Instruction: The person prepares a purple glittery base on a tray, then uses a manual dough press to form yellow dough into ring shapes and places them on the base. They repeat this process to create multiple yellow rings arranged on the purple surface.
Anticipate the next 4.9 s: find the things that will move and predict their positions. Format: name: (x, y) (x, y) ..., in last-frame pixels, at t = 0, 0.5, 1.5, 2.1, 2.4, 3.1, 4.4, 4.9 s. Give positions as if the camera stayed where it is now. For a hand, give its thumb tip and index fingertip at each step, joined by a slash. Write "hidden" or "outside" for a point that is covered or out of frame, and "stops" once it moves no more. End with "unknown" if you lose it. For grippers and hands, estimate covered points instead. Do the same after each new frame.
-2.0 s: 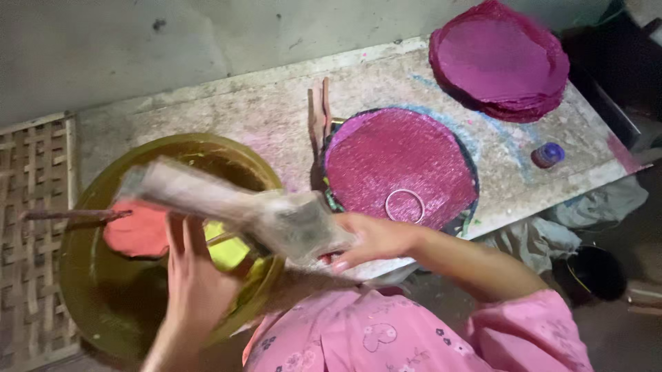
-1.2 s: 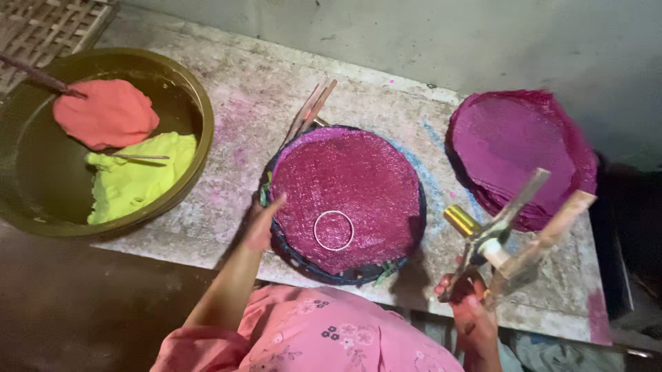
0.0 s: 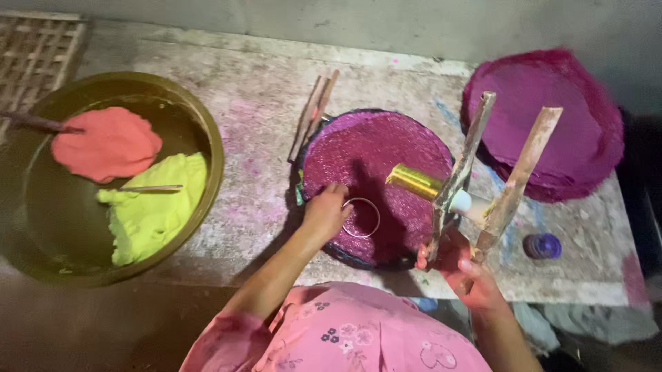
wooden dough press with brass barrel: (461, 203) (390, 186) (418, 181) (420, 181) (433, 180) (434, 195) (435, 176) (377, 215)
thin white ring: (360, 217) (364, 216) (364, 216) (364, 216) (364, 216) (360, 219) (344, 208) (344, 208)
left hand: (353, 204)/(349, 190) (311, 167)/(330, 170) (181, 141)/(185, 133) (348, 177)/(351, 175) (208, 132)/(213, 129) (353, 205)/(348, 189) (198, 238)/(201, 212) (265, 135)/(333, 111)
right hand: (466, 264)/(438, 227) (408, 236)/(391, 215) (435, 232)/(408, 210) (435, 232)/(404, 210) (443, 230)/(414, 212) (474, 240)/(422, 229) (471, 230)/(423, 211) (418, 220)/(395, 247)

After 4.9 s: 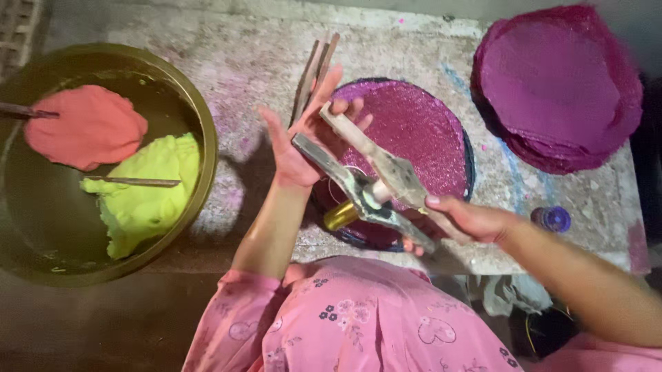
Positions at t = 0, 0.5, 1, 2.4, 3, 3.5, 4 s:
wooden dough press with brass barrel: (381, 192) (364, 171) (373, 168) (467, 160) (378, 163) (341, 140) (349, 124)
thin white ring: (348, 186) (348, 186) (348, 186) (348, 167) (343, 156) stops
left hand: (260, 113)/(334, 82) (263, 114)/(286, 123) (287, 115)/(305, 126) (347, 195)/(334, 134) (294, 97)/(338, 89) (250, 97)/(275, 109) (263, 78)/(285, 95)
right hand: (424, 197)/(399, 223) (398, 177)/(410, 213) (402, 179)/(427, 210) (515, 192)/(455, 201) (420, 173)/(406, 203) (366, 142)/(380, 168) (373, 129)/(389, 146)

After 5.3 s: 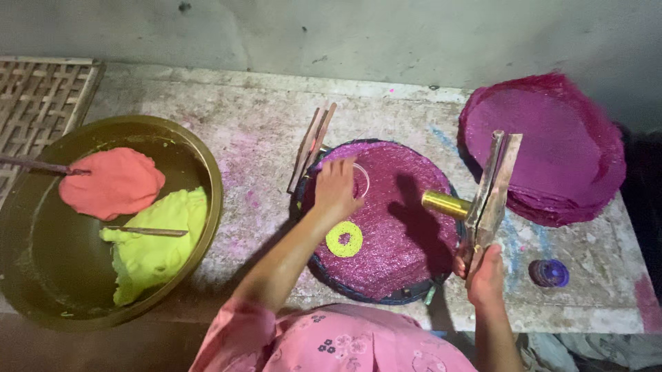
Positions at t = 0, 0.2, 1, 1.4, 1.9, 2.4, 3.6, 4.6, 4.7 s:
wooden dough press with brass barrel: (480, 212) (471, 201) (287, 324) (225, 243) (197, 207) (205, 195) (111, 222) (192, 232) (196, 228)
thin white ring: (352, 181) (365, 168) stops
flat wooden spatula for yellow dough: (150, 231) (150, 231) (150, 231) (150, 231) hidden hidden (195, 231) (197, 246) (188, 249)
left hand: (362, 201)/(352, 156) (407, 213)/(415, 156) (260, 300)/(283, 279) (201, 276)/(234, 260) (211, 231)/(193, 210) (221, 215)/(197, 195) (140, 233)/(108, 213) (201, 260)/(200, 221) (200, 256)/(203, 222)
right hand: (500, 248)/(462, 250) (471, 241)/(454, 256) (337, 332)/(337, 313) (301, 197)/(288, 190) (204, 241)/(191, 188) (237, 235)/(224, 211) (203, 231)/(215, 231) (211, 267)/(201, 252) (215, 265)/(196, 246)

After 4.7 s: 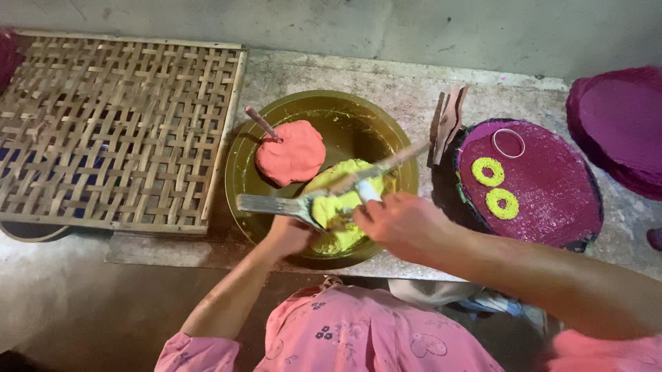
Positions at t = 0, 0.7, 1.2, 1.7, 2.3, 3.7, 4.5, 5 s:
wooden dough press with brass barrel: (323, 203) (318, 192) (300, 156) (293, 148) (378, 205) (617, 252) (595, 220) (591, 204)
round tray with purple mesh: (529, 187) (529, 187) (529, 187) (529, 187) (529, 187) (487, 187) (478, 198) (487, 197)
flat wooden spatula for yellow dough: (348, 215) (327, 206) (334, 182) (341, 198) hidden (328, 203) stops
left hand: (329, 228)/(327, 197) (324, 212)/(321, 189) (311, 170)/(295, 148) (304, 153)/(269, 126) (357, 243)/(366, 228) (412, 175)/(399, 157) (423, 188)/(407, 168) (428, 206)/(430, 196)
right hand: (381, 227)/(363, 210) (352, 218)/(346, 207) (349, 209)/(336, 179) (352, 210)/(341, 186) (447, 178)/(434, 122) (602, 296)/(575, 260) (572, 264)/(552, 232) (577, 250)/(554, 224)

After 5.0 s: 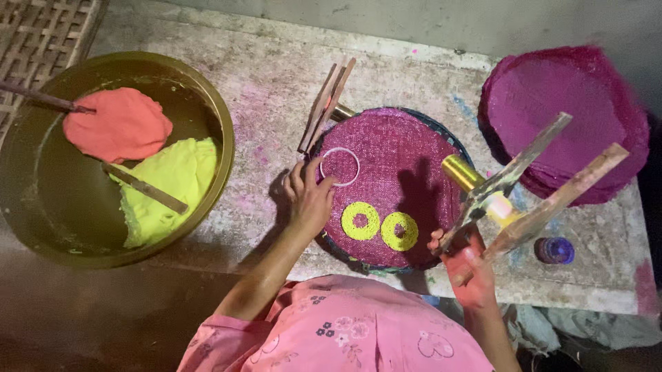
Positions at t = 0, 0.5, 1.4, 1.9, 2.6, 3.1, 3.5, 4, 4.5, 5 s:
wooden dough press with brass barrel: (494, 204) (427, 203) (352, 181) (358, 170) (432, 156) (473, 174) (423, 170) (362, 139) (374, 136) (371, 148)
thin white ring: (339, 166) (339, 166) (339, 166) (339, 166) (339, 166) (350, 162) stops
left hand: (332, 193)/(334, 181) (346, 181)/(336, 140) (277, 133)/(289, 136) (281, 113)/(295, 121) (348, 186)/(350, 149) (348, 195)/(350, 137) (361, 136)/(366, 111) (277, 91)/(300, 99) (297, 89)/(316, 99) (297, 101)/(315, 110)
right hand: (469, 253)/(458, 222) (444, 236)/(420, 234) (385, 191)/(391, 225) (383, 184)/(397, 210) (476, 177)/(448, 208) (514, 218)/(451, 218) (459, 191)/(422, 211) (387, 145)/(394, 178) (396, 144)/(406, 163) (395, 154)/(407, 176)

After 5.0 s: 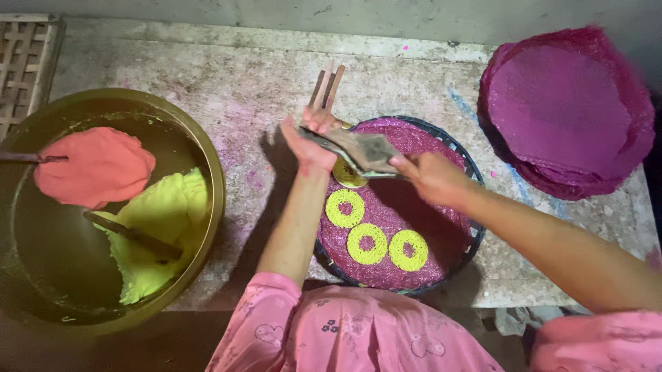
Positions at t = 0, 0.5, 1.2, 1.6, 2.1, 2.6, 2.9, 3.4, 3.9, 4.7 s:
wooden dough press with brass barrel: (367, 153) (448, 148) (476, 164) (358, 302) (219, 282) (165, 206) (69, 220) (83, 233) (83, 235) (189, 190)
thin white ring: (350, 169) (351, 165) (399, 149) stops
flat wooden spatula for yellow dough: (134, 237) (134, 237) (134, 237) (134, 237) (134, 237) (151, 213) (158, 203) (162, 204) (161, 240) (214, 198)
left hand: (285, 110)/(304, 118) (358, 189)/(343, 136) (413, 178)/(421, 108) (356, 296)/(370, 279) (196, 268)/(203, 262) (186, 241)/(185, 231) (109, 232)/(59, 213) (121, 239)/(76, 226) (125, 238)/(80, 229) (197, 206)/(160, 155)
right hand: (393, 158)/(406, 178) (485, 175)/(452, 194) (478, 211)/(459, 224) (412, 305)/(410, 247) (342, 333)/(358, 301) (236, 176)/(211, 138) (205, 224)/(203, 202) (213, 205)/(209, 192) (186, 236)/(191, 235) (249, 192)/(258, 179)

